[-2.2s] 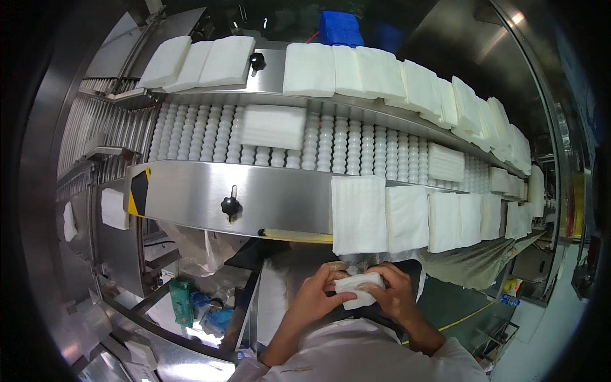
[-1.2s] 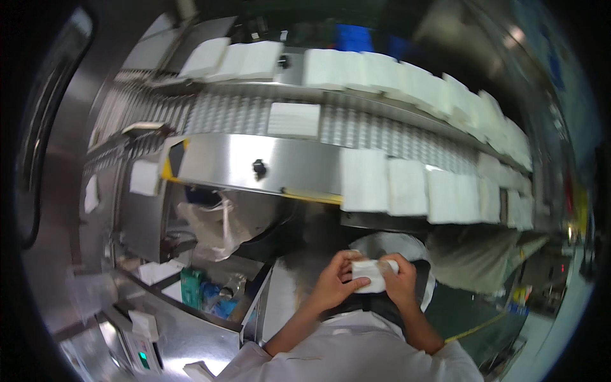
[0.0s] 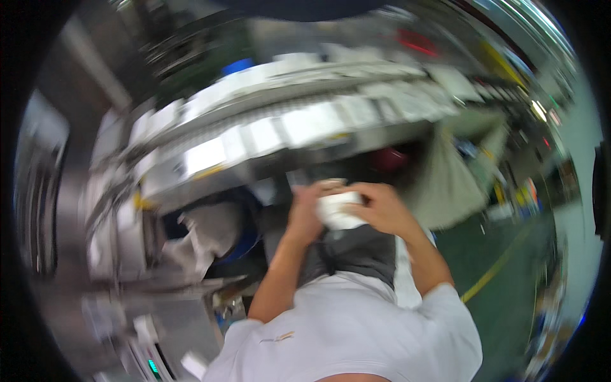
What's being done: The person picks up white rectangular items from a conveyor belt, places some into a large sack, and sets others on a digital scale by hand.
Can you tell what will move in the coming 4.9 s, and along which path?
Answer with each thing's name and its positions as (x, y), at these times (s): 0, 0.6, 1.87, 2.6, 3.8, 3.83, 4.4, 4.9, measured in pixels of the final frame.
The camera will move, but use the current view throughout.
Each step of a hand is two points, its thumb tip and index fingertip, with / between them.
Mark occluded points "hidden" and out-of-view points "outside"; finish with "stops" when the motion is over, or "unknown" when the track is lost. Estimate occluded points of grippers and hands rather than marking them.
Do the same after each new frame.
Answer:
white folded wipe stack: (339, 210) (272, 201) (119, 195) (166, 146) hidden hidden hidden hidden
crumpled white wipe stack: hidden hidden (116, 168) (117, 165) (152, 156) (156, 164) (331, 204) (364, 215)
white folded wipe stack: hidden hidden hidden hidden (121, 166) (120, 160) (296, 214) (329, 228)
left hand: (307, 188)/(341, 182) (266, 207)/(256, 189) (121, 206)/(114, 199) (166, 154)/(160, 141) (127, 162)/(117, 159) (126, 157)/(119, 154) (319, 213)/(305, 187) (350, 216)/(340, 200)
right hand: (351, 209)/(348, 197) (282, 156)/(274, 142) (120, 165)/(120, 168) (125, 157)/(120, 161) (163, 154)/(148, 147) (166, 164)/(151, 157) (322, 225)/(314, 204) (379, 221)/(362, 203)

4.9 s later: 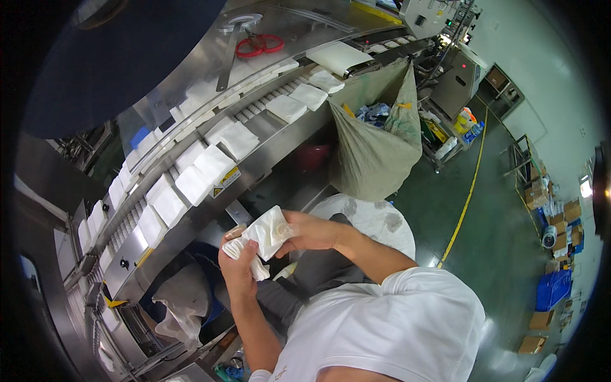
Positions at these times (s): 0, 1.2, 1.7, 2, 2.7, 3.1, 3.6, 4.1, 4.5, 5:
white folded wipe stack: (244, 258) hidden hidden hidden hidden hidden hidden hidden hidden outside
white folded wipe stack: (285, 108) (287, 114) (374, 106) (418, 94) (376, 53) hidden hidden hidden hidden hidden
white folded wipe stack: (327, 81) (327, 81) (327, 81) (327, 81) (327, 81) (327, 81) (327, 81) (313, 94) (307, 98) (337, 84)
left hand: (254, 239)/(243, 228) (170, 324)/(156, 325) (177, 345)/(160, 345) (216, 301)/(201, 298) (369, 254)/(364, 250) (449, 262)/(446, 265) (418, 305)/(412, 309) (349, 230)/(336, 225) (340, 169)/(326, 153) (349, 146)/(324, 133)
right hand: (281, 231)/(264, 221) (298, 129)/(284, 117) (383, 103)/(374, 95) (422, 94)/(417, 91) (384, 44)/(384, 42) (388, 42)/(388, 39) (387, 73)/(383, 66) (323, 116)/(306, 89) (309, 105)/(300, 96) (346, 90)/(333, 76)

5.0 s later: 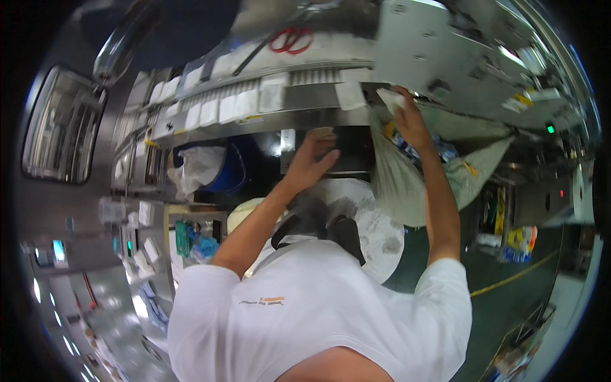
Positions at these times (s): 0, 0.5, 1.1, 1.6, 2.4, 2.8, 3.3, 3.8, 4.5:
white folded wipe stack: (390, 99) (317, 162) (266, 134) (319, 67) hidden hidden hidden hidden hidden
white folded wipe stack: (271, 97) (271, 97) (271, 97) (271, 97) (276, 97) (266, 130) (272, 149) (271, 83) hidden
left hand: (338, 156)/(331, 132) (312, 160)/(312, 155) (259, 139)/(259, 130) (238, 170)/(240, 157) (226, 164)/(227, 150) (246, 159)/(251, 134) (268, 147)/(270, 137) (241, 111)/(234, 94) (217, 171)/(215, 153)
right hand: (398, 110)/(395, 90) (328, 164)/(330, 146) (280, 135)/(285, 129) (307, 52)/(312, 51) (283, 120)/(276, 90) (273, 139)/(275, 119) (280, 152)/(288, 141) (285, 83)/(289, 80) (257, 78)/(267, 80)

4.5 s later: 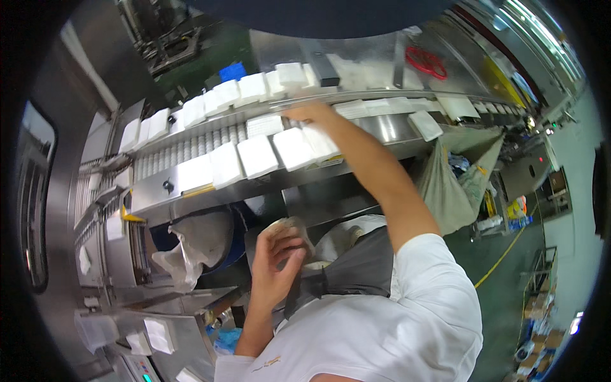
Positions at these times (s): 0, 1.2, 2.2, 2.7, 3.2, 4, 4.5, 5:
white folded wipe stack: (264, 125) (221, 216) (237, 221) (211, 233) (277, 153) (341, 107) hidden hidden
white folded wipe stack: hidden (248, 112) (271, 107) (262, 79) hidden hidden hidden hidden
left hand: (302, 252)/(286, 224) (214, 220)/(200, 203) (226, 231)/(211, 215) (204, 236)/(189, 222) (266, 158)/(248, 142) (313, 257)/(297, 234) (303, 277)/(288, 253) (157, 327)/(145, 318)
right hand: (282, 114)/(292, 118) (244, 119)/(262, 113) (271, 95)/(275, 100) (258, 101)/(264, 98) (292, 145)/(288, 139) (338, 103)/(343, 90) (335, 163)/(323, 130) (222, 266)/(218, 261)

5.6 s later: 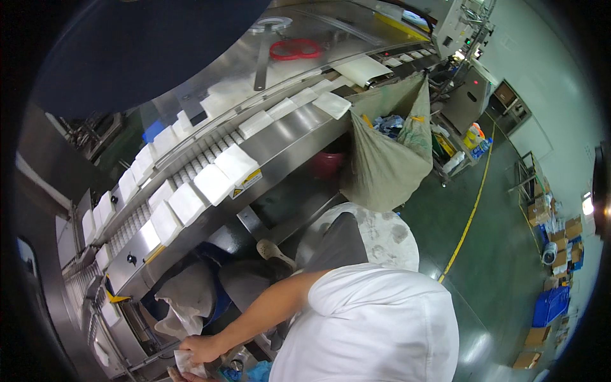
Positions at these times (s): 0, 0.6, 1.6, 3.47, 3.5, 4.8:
white folded wipe stack: (190, 363) (234, 243) hidden (280, 130) stops
white folded wipe stack: outside outside outside (272, 231) (272, 232) (286, 230)
left hand: (181, 372)/(171, 369) (230, 246)/(204, 227) (237, 255)/(213, 236) (281, 257)/(249, 216) (286, 256)/(255, 217) (282, 241)/(271, 221)
right hand: (195, 365)/(189, 358) (247, 245)/(239, 234) (275, 137)/(281, 129) (284, 239)/(280, 213) (286, 239)/(282, 213) (290, 214)/(290, 198)

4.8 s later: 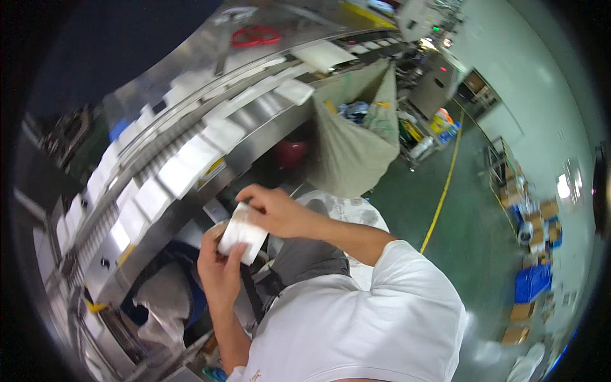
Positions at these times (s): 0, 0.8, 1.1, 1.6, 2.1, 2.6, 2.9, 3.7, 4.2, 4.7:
white folded wipe stack: (243, 234) (263, 195) (259, 104) hidden hidden hidden hidden hidden hidden (243, 118)
white folded wipe stack: outside outside outside outside outside outside (203, 346) (199, 366) (193, 365) (202, 337)
left hand: (243, 244)/(229, 226) (254, 204)/(244, 178) (247, 136)/(214, 107) (259, 139)/(232, 106) outside outside (217, 348)/(204, 337) (216, 359)/(204, 347) (211, 365)/(200, 356) (206, 344)/(200, 336)
right hand: (246, 216)/(245, 200) (271, 197)/(264, 185) (264, 109)/(267, 111) (277, 113)/(277, 105) (188, 265)/(182, 267) (208, 331)/(198, 329) (212, 324)/(181, 317) (210, 340)/(190, 344) (206, 356)/(187, 358) (211, 339)/(194, 335)

